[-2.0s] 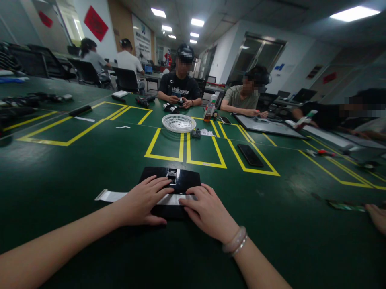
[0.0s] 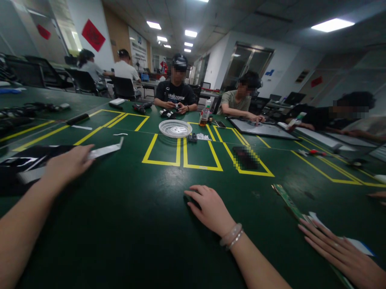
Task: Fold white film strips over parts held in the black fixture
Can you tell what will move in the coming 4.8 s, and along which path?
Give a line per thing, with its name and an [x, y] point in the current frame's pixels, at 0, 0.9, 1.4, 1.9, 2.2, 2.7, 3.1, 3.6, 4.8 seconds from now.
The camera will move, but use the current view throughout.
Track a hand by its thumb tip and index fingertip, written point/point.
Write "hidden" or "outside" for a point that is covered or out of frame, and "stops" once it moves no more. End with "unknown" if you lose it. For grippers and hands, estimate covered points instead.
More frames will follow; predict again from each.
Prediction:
black monitor stand base: [33, 167] [33, 167] [35, 163] [148, 181] [169, 197] [168, 196] [166, 195] [140, 169] [28, 168]
white flat ribbon strip: [75, 161] [155, 196] [155, 195] [202, 167] [178, 172] [154, 202] [152, 201] [131, 177] hidden
left hand: [94, 157]/[94, 152] [111, 164]/[105, 154] [69, 159]/[37, 166] [142, 199]/[152, 172] [160, 227]/[173, 197] [160, 215]/[164, 208] [162, 227]/[173, 191] [144, 187]/[147, 166] unknown
right hand: [191, 203]/[185, 193] [185, 210]/[181, 198] [186, 208]/[180, 196] [208, 184]/[209, 170] [200, 192]/[195, 179] [183, 217]/[178, 210] [182, 214]/[176, 205] [191, 200]/[184, 192] [187, 208]/[181, 202]

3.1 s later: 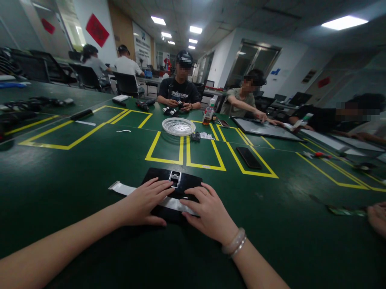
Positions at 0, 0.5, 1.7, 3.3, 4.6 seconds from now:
black monitor stand base: [171, 193] [145, 166] [35, 162] [39, 158] [173, 194]
white flat ribbon strip: [156, 199] [134, 174] hidden [213, 163] [207, 152]
left hand: [164, 225]/[176, 190] [148, 184]/[151, 163] unknown
right hand: [186, 213]/[180, 203] [195, 199]/[188, 191] [190, 207]/[185, 201] [219, 177]/[213, 175] [208, 182]/[205, 171]

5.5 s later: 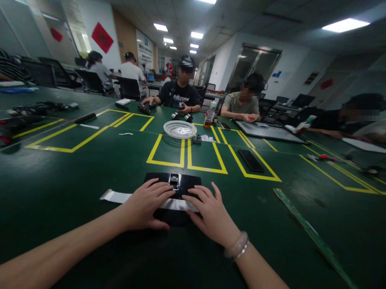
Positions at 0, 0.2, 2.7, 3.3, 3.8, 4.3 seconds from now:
black monitor stand base: [173, 197] [173, 197] [56, 162] [56, 162] [60, 160] [163, 190]
white flat ribbon strip: [152, 201] [152, 202] [127, 174] [181, 169] [223, 175] [226, 175]
left hand: [167, 228]/[176, 193] [166, 227]/[177, 189] [133, 176]/[143, 157] [121, 162]/[117, 153] [91, 158]/[69, 156] [157, 208]/[167, 179]
right hand: [190, 210]/[183, 199] [193, 205]/[187, 192] [192, 209]/[187, 203] [204, 188]/[204, 180] [224, 179]/[218, 174] [228, 174]/[225, 171]

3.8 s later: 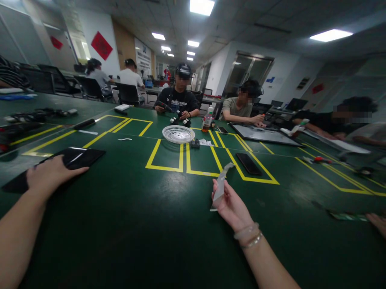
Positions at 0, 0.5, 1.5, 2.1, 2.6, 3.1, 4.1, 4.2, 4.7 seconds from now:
black monitor stand base: [59, 167] [163, 195] [171, 199] [172, 201] [119, 163] [53, 167] stops
white flat ribbon strip: [221, 179] [224, 179] [154, 206] [156, 207] [110, 171] [64, 166] [157, 202] [160, 206] [183, 166]
left hand: [90, 164]/[67, 162] [157, 214]/[166, 184] [165, 230]/[174, 212] [167, 226]/[177, 197] [125, 172]/[120, 159] [85, 164]/[78, 179] [153, 206]/[169, 192] [155, 210]/[172, 198] [123, 168]/[116, 154]
right hand: [223, 183]/[216, 178] [226, 178]/[223, 175] [191, 213]/[183, 209] [194, 207]/[188, 199] [197, 206]/[190, 198] [196, 206]/[191, 199] [188, 219]/[184, 209] [187, 220]/[185, 214] [210, 187]/[209, 179]

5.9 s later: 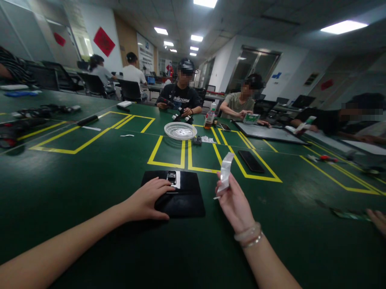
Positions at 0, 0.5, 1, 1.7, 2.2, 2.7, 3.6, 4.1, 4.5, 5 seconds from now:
black monitor stand base: [173, 193] [168, 190] [169, 192] [108, 153] [51, 161] [53, 162] [53, 162] [93, 172] [127, 181] [174, 192]
white flat ribbon strip: [225, 173] [152, 186] [152, 200] [101, 163] [64, 162] [76, 160] [161, 193] [223, 166] [226, 179] [226, 179]
left hand: [166, 217]/[176, 190] [169, 216]/[174, 208] [167, 217]/[173, 198] [121, 160]/[112, 151] [83, 156]/[59, 159] [86, 158]/[73, 160] [157, 197]/[167, 183] unknown
right hand: [228, 175]/[224, 171] [193, 204]/[183, 199] [186, 211]/[182, 203] [198, 197]/[193, 186] [199, 198]/[193, 187] [199, 198]/[193, 188] [191, 208]/[188, 201] [225, 176]/[220, 176] [227, 178]/[224, 176] [228, 176]/[227, 172]

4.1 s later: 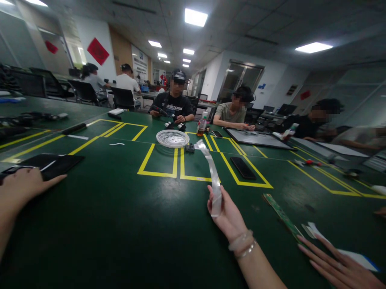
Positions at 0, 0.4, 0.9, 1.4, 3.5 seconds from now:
black monitor stand base: [71, 188] [111, 196] [162, 206] [161, 206] [11, 173]
white flat ribbon strip: [214, 175] [218, 188] [218, 188] [202, 156] [27, 174]
right hand: [217, 185]/[212, 185] [219, 187]/[216, 185] [220, 185]/[219, 180] [198, 201]/[190, 190] [191, 210]/[182, 201]

